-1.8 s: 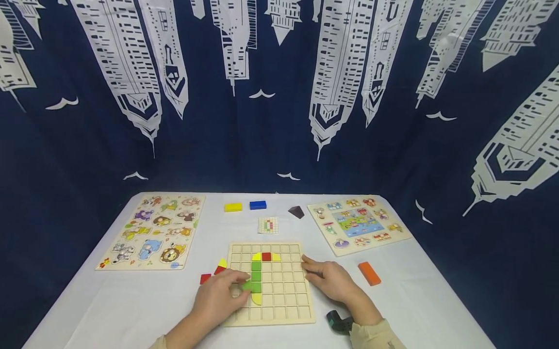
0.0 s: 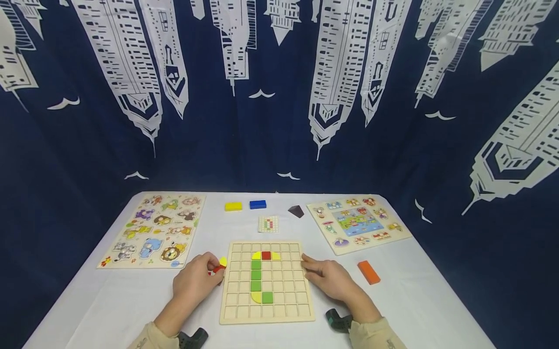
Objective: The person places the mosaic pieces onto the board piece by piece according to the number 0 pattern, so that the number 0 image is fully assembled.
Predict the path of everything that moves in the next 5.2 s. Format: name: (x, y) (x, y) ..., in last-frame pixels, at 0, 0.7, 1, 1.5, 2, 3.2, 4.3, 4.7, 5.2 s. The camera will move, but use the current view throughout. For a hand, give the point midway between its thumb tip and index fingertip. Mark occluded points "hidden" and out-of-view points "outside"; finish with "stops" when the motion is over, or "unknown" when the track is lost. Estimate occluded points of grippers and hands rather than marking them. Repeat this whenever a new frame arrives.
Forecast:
red square tile: (218, 269) (215, 267) (222, 265) (264, 270) (279, 267) stops
red square tile: (216, 280) (216, 280) (216, 280) (216, 280) (216, 280) (216, 280) (218, 276) (240, 272) (271, 279)
left hand: (227, 270) (222, 269) (229, 267) (273, 270) (285, 269) (228, 267) (225, 275) (246, 274) (278, 280)

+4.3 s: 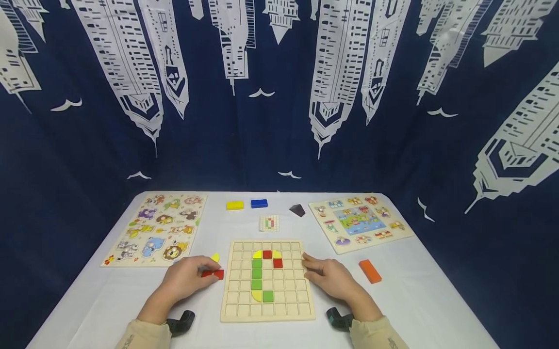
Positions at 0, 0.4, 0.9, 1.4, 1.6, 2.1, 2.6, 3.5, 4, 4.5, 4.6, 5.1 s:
red square tile: (218, 274) (240, 271) (272, 278) (279, 275) stops
red square tile: (206, 274) (206, 274) (206, 274) (206, 274) (206, 274) (206, 274) (206, 275) (206, 276) (219, 275) (263, 286) (266, 286) (280, 288)
left hand: (226, 274) (247, 272) (279, 279) (285, 278) (285, 277) (284, 277) (232, 268) (212, 275) (226, 275) (269, 288) (273, 287) (284, 290)

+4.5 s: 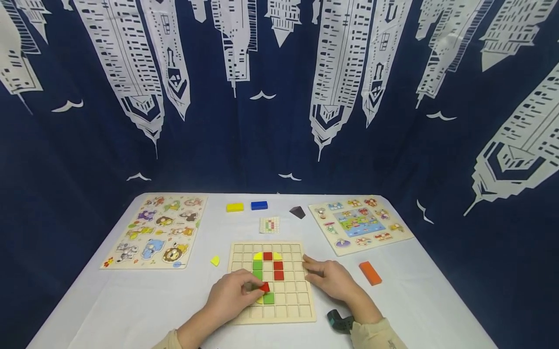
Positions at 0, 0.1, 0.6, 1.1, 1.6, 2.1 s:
red square tile: (264, 288) (267, 287) (281, 290) stops
left hand: (270, 290) (274, 289) (285, 292) (285, 285) (225, 260) (228, 259)

